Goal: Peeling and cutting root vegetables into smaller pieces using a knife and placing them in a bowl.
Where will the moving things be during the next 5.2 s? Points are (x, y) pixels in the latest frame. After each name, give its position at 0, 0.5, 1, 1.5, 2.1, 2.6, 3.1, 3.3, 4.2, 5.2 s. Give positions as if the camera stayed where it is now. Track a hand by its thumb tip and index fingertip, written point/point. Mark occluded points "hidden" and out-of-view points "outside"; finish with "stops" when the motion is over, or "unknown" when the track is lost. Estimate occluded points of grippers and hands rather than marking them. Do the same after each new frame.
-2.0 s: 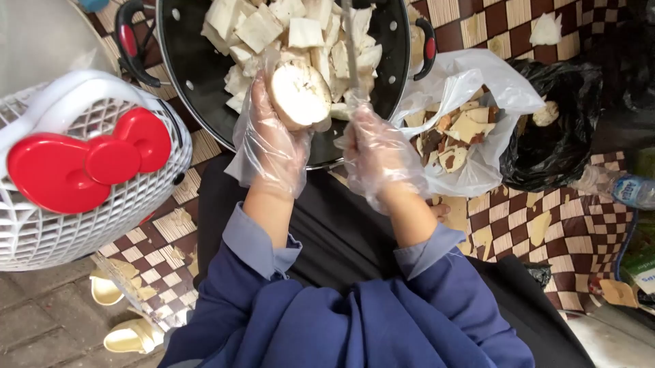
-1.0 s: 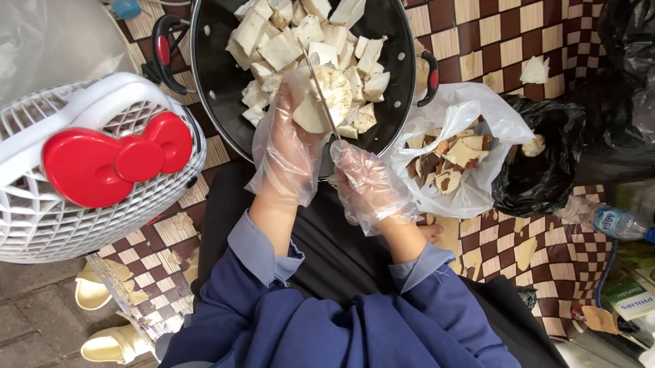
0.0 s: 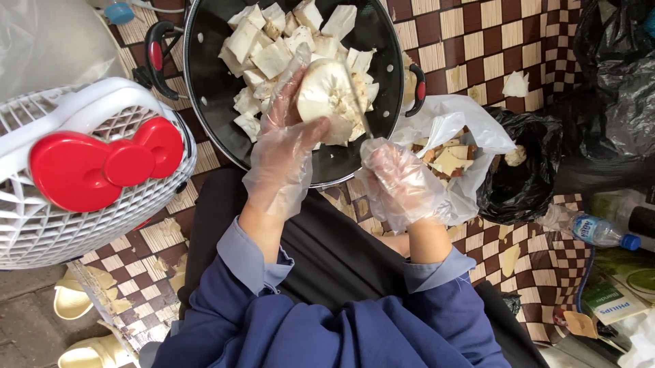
kitchen knife: (359, 106) (326, 121) (324, 120) (343, 117) (343, 105) (338, 103) (333, 108) (335, 104) (336, 97) (338, 98)
left hand: (329, 123)/(307, 70) (304, 110)/(297, 79) (300, 111)/(301, 78) (318, 128)/(312, 65) (334, 131)/(318, 71) (330, 128)/(306, 69) (320, 114)/(306, 84) (323, 117)/(305, 84) (321, 110)/(307, 87) (318, 111)/(308, 85)
right hand: (385, 141)/(375, 167) (370, 156)/(367, 174) (357, 169)/(359, 181) (379, 158)/(370, 154) (369, 157)/(359, 159) (356, 171)/(350, 172) (341, 179)/(339, 179) (343, 181)/(342, 185) (351, 144)/(345, 178) (363, 150)/(357, 160)

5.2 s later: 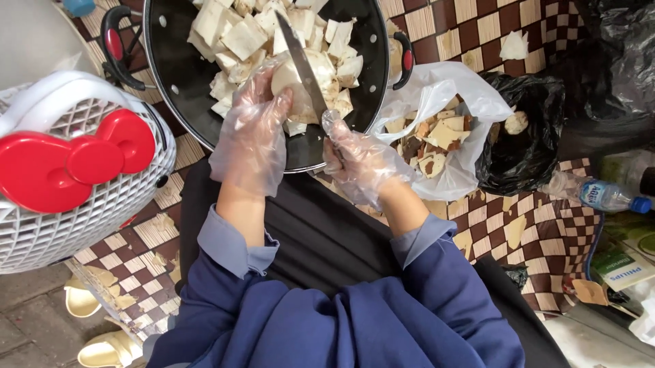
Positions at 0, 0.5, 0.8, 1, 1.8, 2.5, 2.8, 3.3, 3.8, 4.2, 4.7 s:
kitchen knife: (310, 80) (306, 85) (293, 89) (297, 92) (313, 77) (307, 87) (303, 89) (322, 89) (328, 88) (335, 89) (317, 91)
left hand: (286, 95)/(275, 69) (293, 96)/(280, 65) (280, 95)/(273, 73) (280, 97)/(277, 73) (291, 87)/(294, 69) (275, 90)/(274, 61) (286, 88)/(281, 76) (293, 78)/(277, 67) (288, 106)/(283, 67) (304, 133)/(290, 63) (297, 106)/(276, 59)
right hand: (341, 134)/(336, 145) (321, 149)/(321, 147) (315, 148)/(316, 151) (313, 146)/(314, 151) (339, 118)/(344, 170) (326, 138)/(334, 166) (325, 136)/(331, 170) (343, 135)/(337, 157) (345, 145)/(339, 162) (350, 145)/(345, 151) (329, 146)/(332, 171)

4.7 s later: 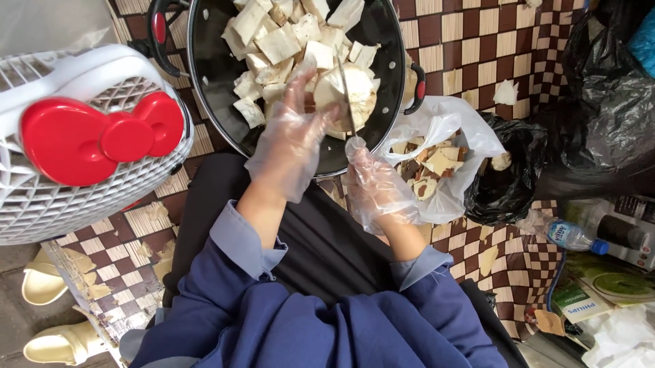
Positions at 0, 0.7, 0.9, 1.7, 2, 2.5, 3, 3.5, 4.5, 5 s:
kitchen knife: (347, 100) (347, 96) (344, 94) (344, 94) (352, 91) (351, 91) (349, 100) (370, 84) (346, 74) (354, 77)
large peeled cassava chunk: (344, 95) (338, 89) (337, 90) (336, 85) (339, 87) (341, 87) (329, 80) (345, 82) (328, 75) (328, 73)
left hand: (332, 111)/(317, 65) (340, 112)/(321, 69) (333, 109)/(319, 77) (337, 108)/(318, 66) (345, 111)/(322, 64) (340, 107)/(314, 72) (322, 102)/(318, 59) (331, 107)/(339, 66) (321, 96)/(321, 55) (318, 94)/(321, 52)
right hand: (353, 153)/(347, 178) (358, 150)/(347, 184) (355, 146)/(342, 182) (352, 144)/(342, 184) (360, 150)/(353, 179) (359, 172)/(359, 163) (352, 156)/(347, 147) (371, 151)/(362, 135) (341, 109)/(334, 109) (356, 109)/(351, 127)

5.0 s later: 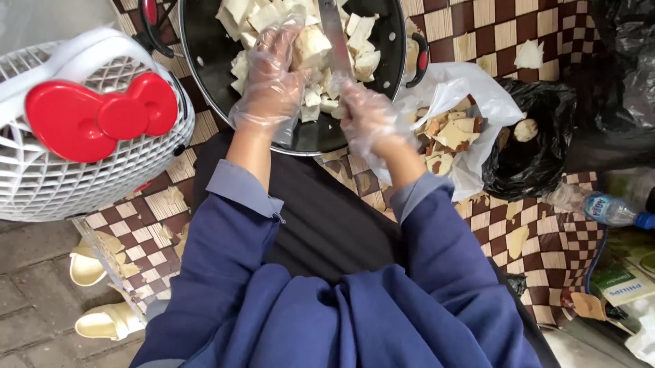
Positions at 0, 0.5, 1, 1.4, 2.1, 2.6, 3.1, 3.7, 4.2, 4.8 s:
kitchen knife: (338, 49) (341, 50) (349, 45) (394, 32) (385, 34) (394, 33) (395, 32) (393, 33) (340, 53) (335, 60)
large peeled cassava chunk: (312, 48) (317, 50) (325, 52) (324, 39) (317, 24) (296, 19) (253, 35) (308, 29) (315, 41) (311, 40)
left hand: (306, 72)/(302, 26) (311, 75)/(309, 30) (325, 73)/(316, 31) (314, 52)/(304, 21) (298, 57)/(302, 25) (259, 42)/(282, 27) (243, 29)/(284, 14) (323, 58)/outside (310, 57)/(296, 14) (325, 65)/(294, 19)
right hand: (343, 83)/(340, 103) (345, 88)/(336, 99) (346, 98)/(339, 102) (379, 86)/(369, 98) (381, 94)/(379, 92) (390, 88)/(385, 89) (389, 88)/(385, 90) (389, 88)/(385, 91) (362, 132)/(363, 113) (352, 122)/(345, 123)

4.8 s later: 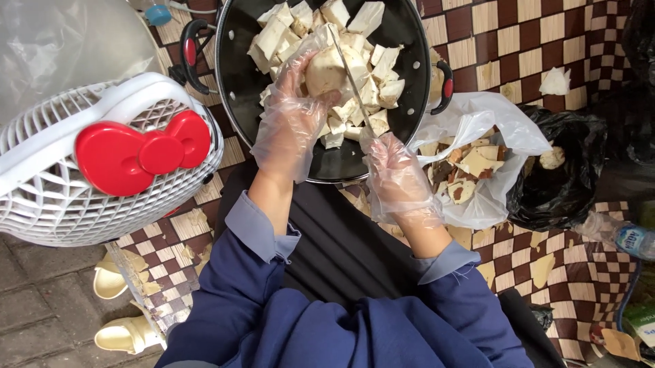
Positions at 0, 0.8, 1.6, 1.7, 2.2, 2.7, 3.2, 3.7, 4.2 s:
kitchen knife: (355, 90) (360, 85) (362, 100) (352, 101) (348, 104) (382, 116) (444, 90) (394, 94) (379, 96)
large peeled cassava chunk: (334, 74) (337, 79) (345, 88) (340, 88) (311, 83) (325, 84) (327, 79) (325, 109) (321, 116)
left hand: (346, 96)/(319, 55) (347, 100)/(323, 60) (304, 80)/(329, 90) (308, 82)/(339, 83) (330, 98)/(303, 59) (343, 110)/(311, 49) (294, 74)/(323, 54) (301, 79)/(319, 58) (287, 75)/(316, 59)
right hand: (370, 148)/(364, 149) (376, 148)/(369, 154) (371, 149)/(371, 158) (366, 153)/(368, 161) (364, 181)/(357, 176) (415, 167)/(411, 181) (456, 151)/(446, 149) (409, 154)/(402, 167) (380, 159)/(378, 170)

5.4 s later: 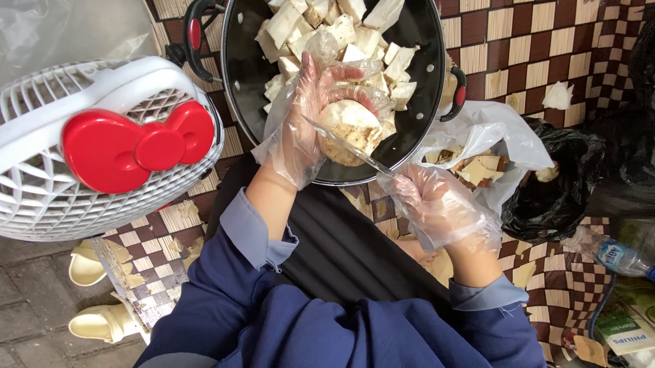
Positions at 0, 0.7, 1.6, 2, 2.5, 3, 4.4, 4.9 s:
kitchen knife: (358, 153) (380, 99) (382, 99) (383, 98) (378, 92) (377, 97) (384, 95) (371, 103)
large peeled cassava chunk: (348, 132) (371, 87) (366, 83) (361, 85) (370, 90) (369, 96) (362, 81) (356, 85)
left hand: (301, 59)/(360, 75) (362, 104)/(359, 58) (393, 119)/(356, 48) (372, 127)/(353, 58) (368, 115)/(356, 61) (374, 117)/(347, 59) (366, 114)/(353, 69) (350, 113)/(353, 68)
right hand: (395, 185)/(398, 191) (380, 172)/(381, 154) (392, 173)/(384, 159) (401, 171)/(390, 159) (402, 160)/(387, 150) (382, 158)/(372, 162) (383, 168)/(379, 147) (373, 176)/(367, 138)

